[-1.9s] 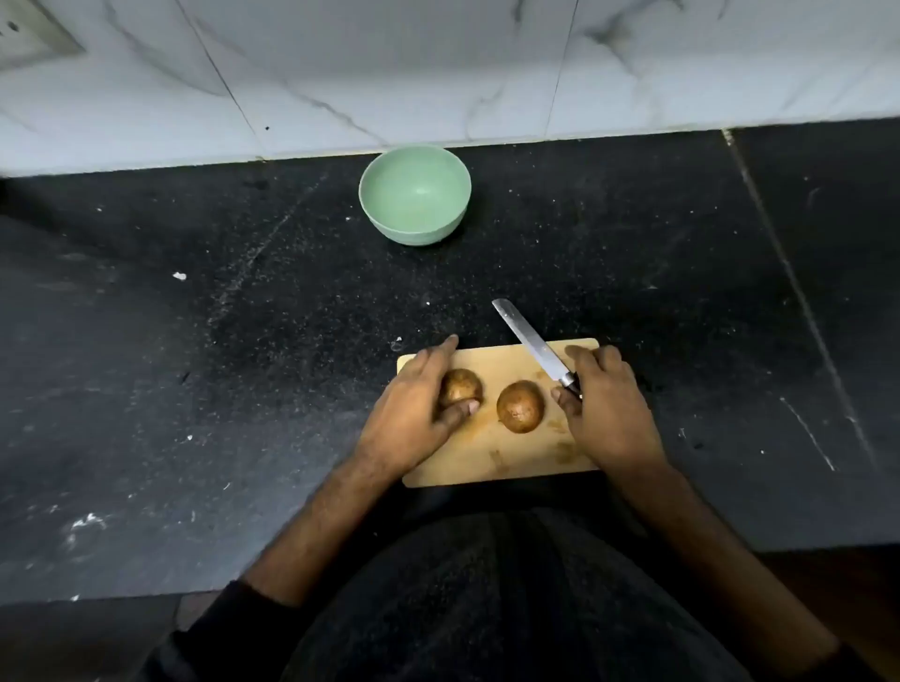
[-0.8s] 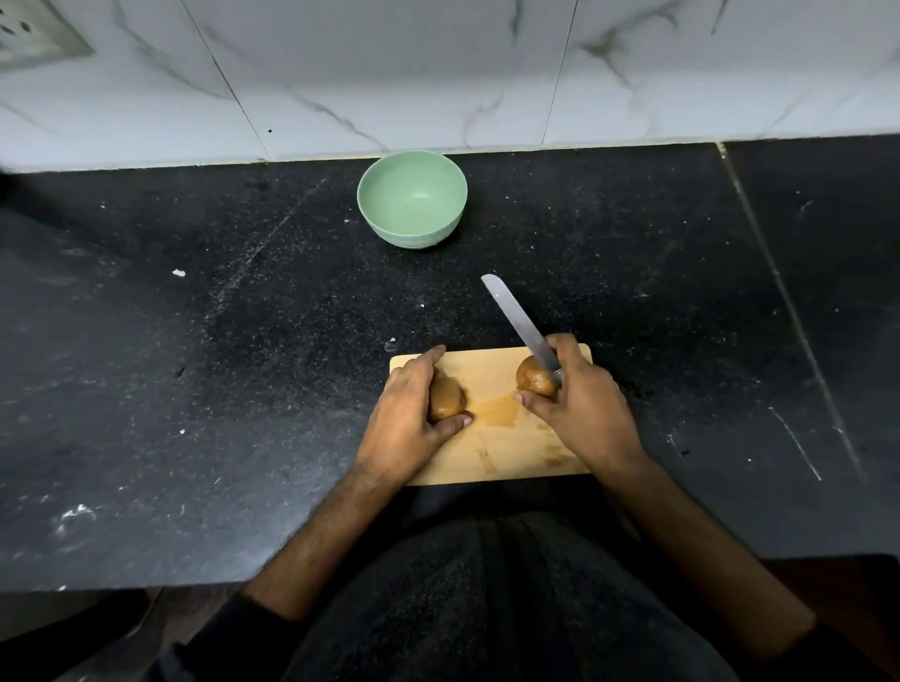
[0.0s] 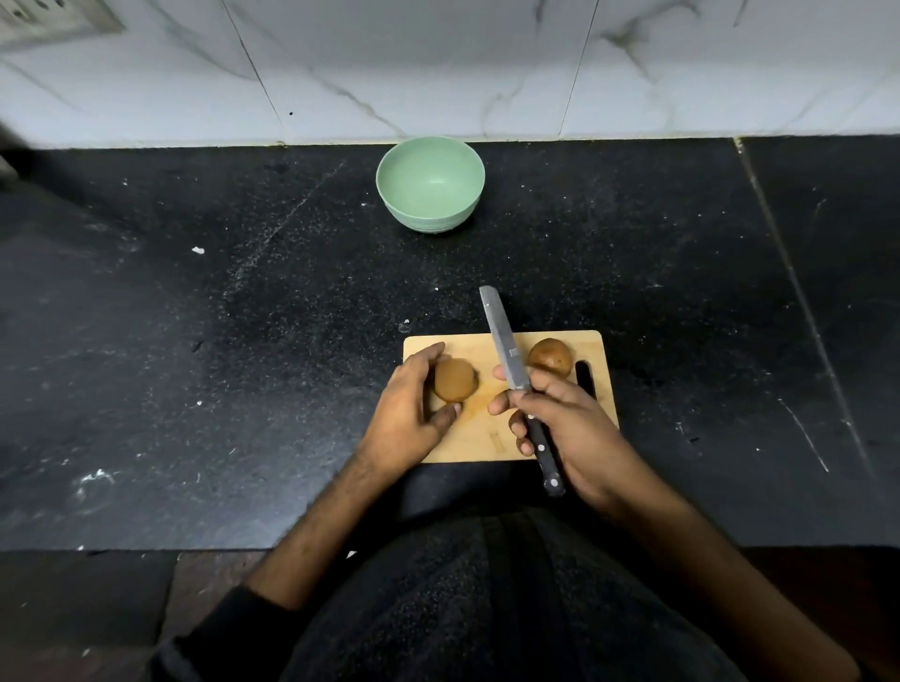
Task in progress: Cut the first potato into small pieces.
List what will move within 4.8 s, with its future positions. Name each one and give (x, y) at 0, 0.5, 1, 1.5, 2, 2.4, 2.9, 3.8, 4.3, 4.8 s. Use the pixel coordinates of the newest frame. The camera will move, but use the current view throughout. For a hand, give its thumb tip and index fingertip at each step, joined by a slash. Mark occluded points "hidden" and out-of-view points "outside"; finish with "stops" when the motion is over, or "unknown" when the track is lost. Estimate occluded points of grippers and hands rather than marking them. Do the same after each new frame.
knife with black handle: (517, 380) (494, 403) (489, 403) (486, 400) (465, 382) (465, 382) (489, 416) (480, 365) (463, 363) (483, 358)
small brown potato: (454, 380) (452, 384) (453, 381) (463, 381) (463, 378) (462, 379) (464, 381) (455, 390) (435, 400) (448, 389)
potato half: hidden hidden hidden hidden hidden hidden hidden hidden (465, 387) (504, 386)
left hand: (463, 408)/(442, 349) (471, 409)/(438, 356) (470, 397)/(446, 366) (470, 395)/(444, 375) (464, 396)/(445, 381) (464, 397)/(443, 382) (467, 399)/(444, 379) (461, 419)/(446, 379) (455, 414)/(432, 368) (460, 410)/(449, 372)
right hand: (515, 395)/(496, 376) (493, 424)/(488, 374) (489, 418)/(495, 418) (502, 426)/(499, 421) (494, 412)/(479, 397) (489, 404)/(478, 392) (523, 446)/(506, 431) (492, 388)/(495, 377) (465, 402)/(462, 358) (516, 384)/(497, 353)

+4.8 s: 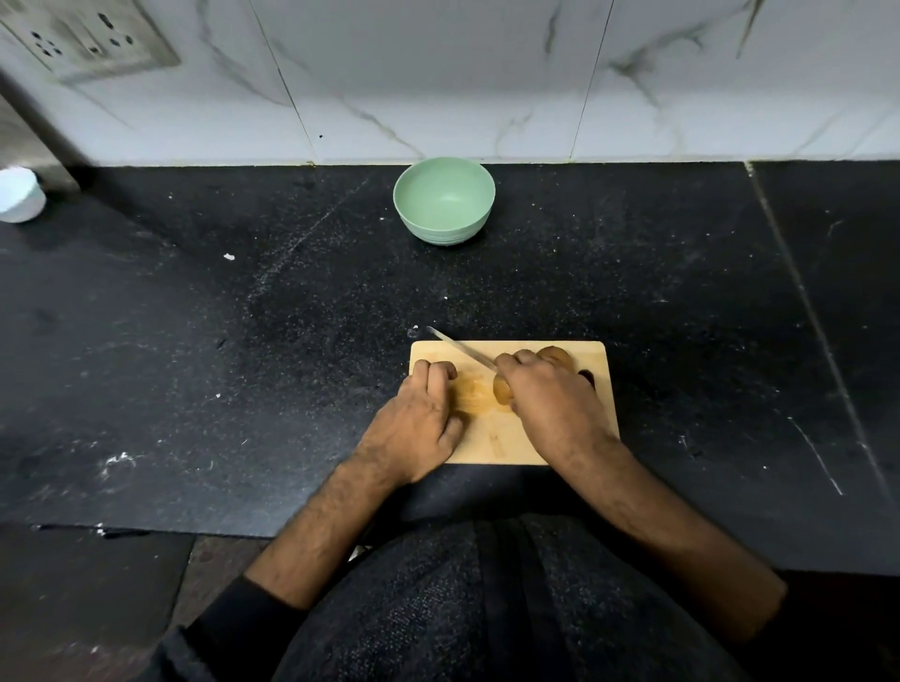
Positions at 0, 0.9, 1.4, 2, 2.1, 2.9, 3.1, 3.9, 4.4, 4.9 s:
knife with black handle: (485, 361) (477, 376) (474, 401) (476, 397) (478, 397) (484, 399) (480, 395) (483, 398) (480, 398) (476, 396)
small brown potato: (450, 389) (445, 383) (438, 384) (447, 385) (447, 385) (439, 371) (439, 378) (445, 380) stops
left hand: (460, 410)/(451, 374) (448, 401)/(444, 364) (432, 396)/(438, 371) (457, 398)/(441, 370) (456, 399)/(442, 369) (446, 388)/(444, 354) (450, 388)/(439, 362) (443, 388)/(439, 368) (441, 383)/(437, 371) (445, 389)/(439, 379)
right hand: (516, 387)/(498, 357) (476, 396)/(482, 379) (479, 418)/(483, 414) (474, 416)/(487, 419) (478, 413)/(489, 417) (486, 412)/(491, 418) (484, 414)/(490, 417) (485, 410)/(495, 421) (491, 418)/(493, 425) (484, 411)/(489, 419)

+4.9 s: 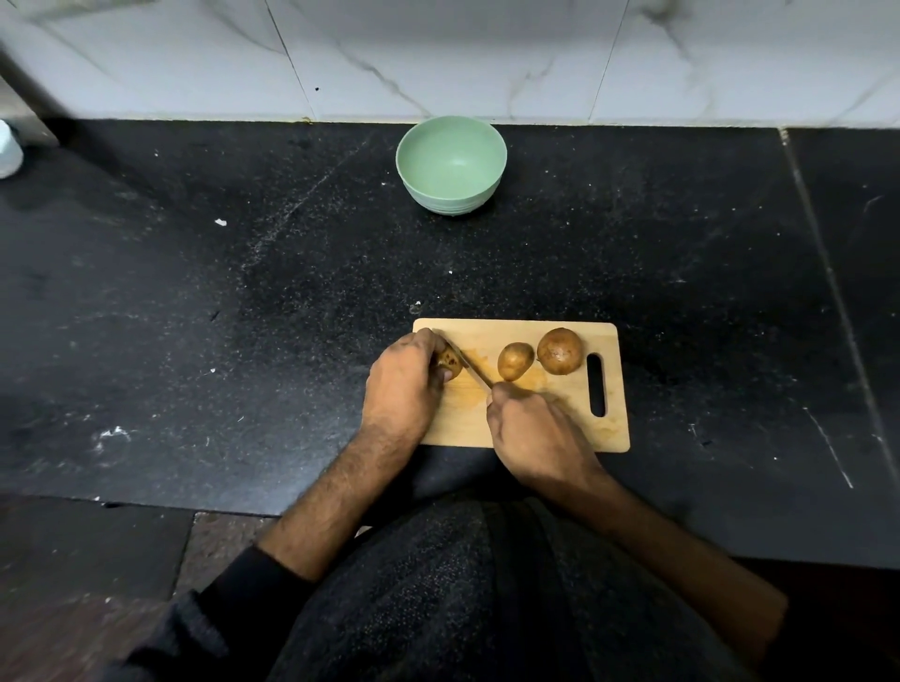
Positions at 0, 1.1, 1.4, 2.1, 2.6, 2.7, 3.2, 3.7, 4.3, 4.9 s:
knife with black handle: (481, 380) (481, 393) (472, 390) (469, 396) (495, 407) (481, 395) (467, 397) (465, 399) (487, 414) (474, 396)
left hand: (448, 370)/(442, 360) (447, 367)/(431, 357) (429, 368)/(430, 366) (429, 366)/(425, 367) (421, 369)/(423, 373) (423, 369)/(423, 373) (420, 368)/(422, 372) (416, 371)/(424, 369) (422, 375)/(426, 374) (446, 376)/(427, 374)
right hand: (489, 396)/(493, 403) (493, 414)/(495, 423) (477, 406)/(482, 409) (484, 420)/(486, 424) (505, 429)/(511, 436) (493, 417)/(499, 422) (476, 419)/(480, 420) (476, 422)/(479, 418) (499, 433)/(508, 438) (480, 410)/(486, 425)

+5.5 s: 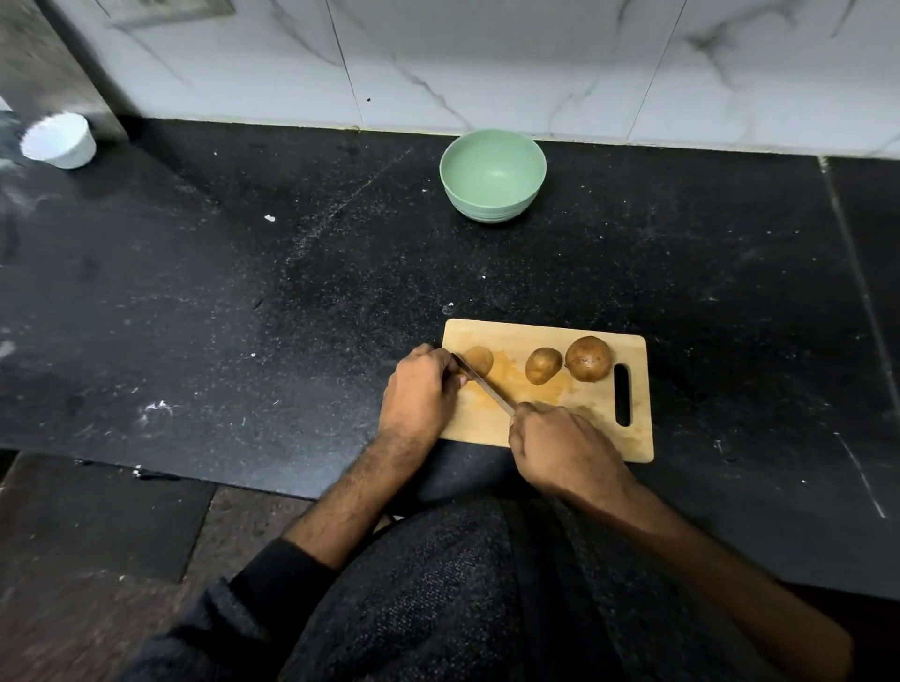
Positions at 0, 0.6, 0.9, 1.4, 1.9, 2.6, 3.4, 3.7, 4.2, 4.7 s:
knife with black handle: (501, 401) (493, 397) (516, 418) (516, 412) (494, 410) (491, 407) (485, 416) (497, 423) (513, 423) (513, 425)
left hand: (462, 374)/(453, 372) (460, 375)/(454, 376) (463, 374)/(460, 350) (459, 380)/(455, 379) (451, 383)/(446, 386) (449, 386)/(447, 387) (435, 394)/(440, 386) (439, 388)/(436, 389) (471, 394)/(452, 394) (460, 400)/(454, 371)
right hand: (510, 412)/(515, 417) (509, 417)/(511, 420) (531, 440)/(534, 448) (525, 434)/(531, 442) (504, 429)/(510, 428) (503, 429)/(508, 436) (494, 433)/(501, 441) (511, 445)/(515, 450) (526, 443)/(535, 457) (525, 445)/(533, 459)

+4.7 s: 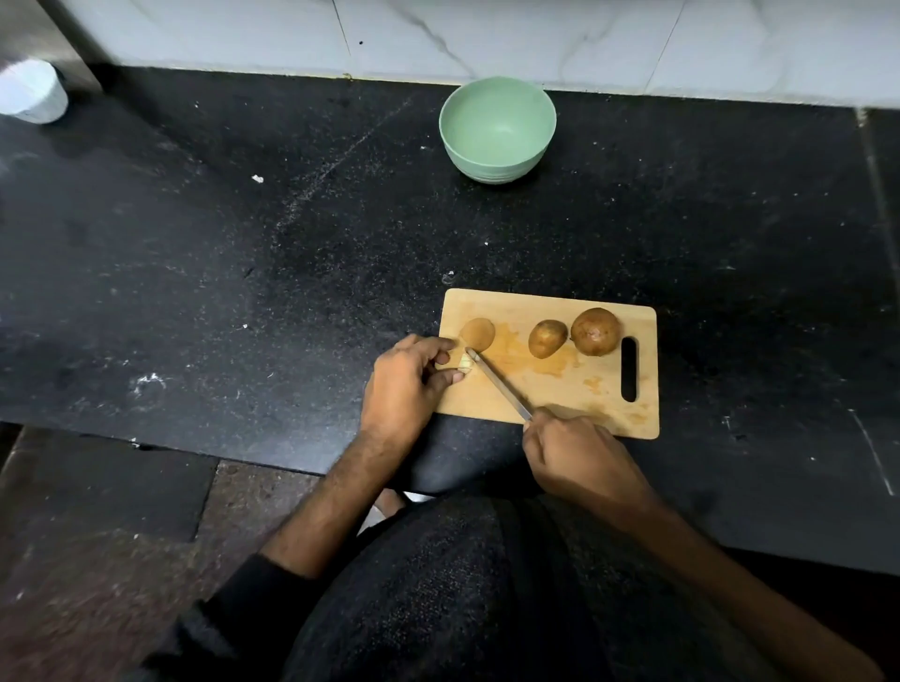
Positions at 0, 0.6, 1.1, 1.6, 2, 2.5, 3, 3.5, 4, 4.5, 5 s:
knife with black handle: (515, 401) (497, 397) (494, 398) (507, 415) (526, 396) (561, 392) (533, 377) (514, 373) (511, 379) (515, 382) (506, 375)
bunch of small potato pieces: (463, 363) (459, 367) (461, 367) (462, 363) (462, 362) (529, 372) stops
left hand: (460, 374)/(454, 344) (464, 373)/(452, 351) (463, 370)/(461, 366) (462, 368)/(462, 363) (468, 378)/(458, 349) (531, 384)/(528, 366) (500, 349)/(460, 321) (486, 347)/(462, 337) (479, 348)/(459, 345) (469, 348)/(460, 346) (468, 348)/(460, 337)
right hand: (527, 422)/(535, 435) (506, 419)/(515, 430) (502, 422)/(507, 427) (520, 446)/(531, 458) (534, 422)/(546, 439) (566, 416)/(576, 444) (538, 401)/(545, 420) (521, 390)/(527, 406) (520, 396)/(525, 406) (523, 402)/(528, 409) (516, 394)/(519, 399)

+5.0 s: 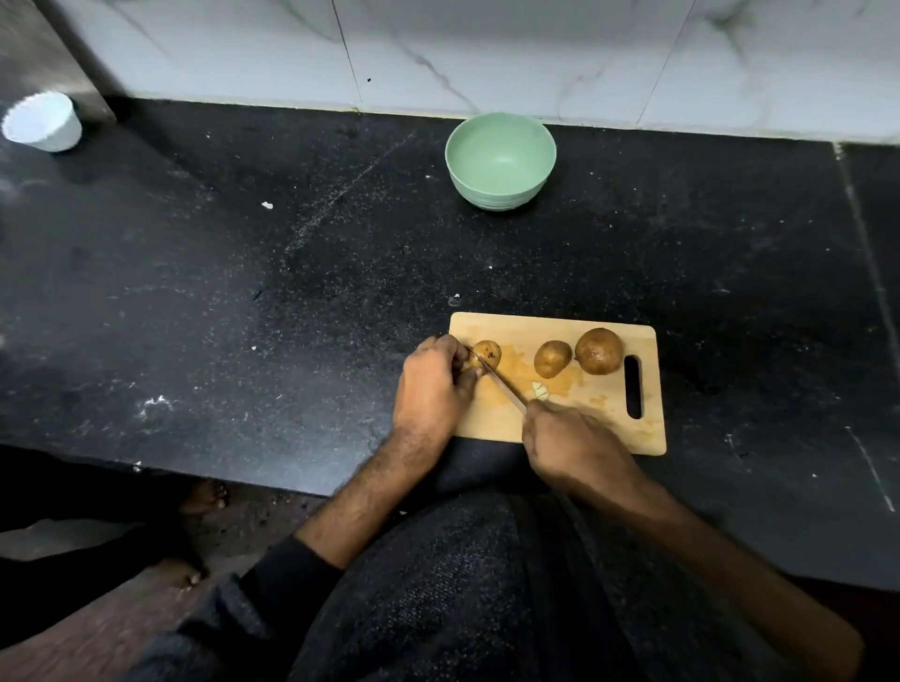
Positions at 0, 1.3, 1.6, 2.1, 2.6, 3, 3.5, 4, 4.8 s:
knife with black handle: (513, 395) (509, 409) (508, 408) (504, 403) (500, 405) (498, 407) (512, 398) (501, 403) (503, 402)
left hand: (475, 368)/(467, 358) (461, 385)/(462, 364) (465, 383)/(462, 366) (463, 379)/(462, 369) (451, 372)/(448, 368) (458, 382)/(453, 375) (469, 383)/(470, 358) (462, 387)/(468, 385) (462, 381)/(468, 375)
right hand: (524, 414)/(526, 419) (519, 428)/(524, 437) (520, 426)/(526, 433) (516, 425)/(522, 435) (516, 427)/(521, 431) (513, 425)/(518, 434) (520, 415)/(523, 423) (508, 425)/(513, 429) (517, 426)/(518, 405)

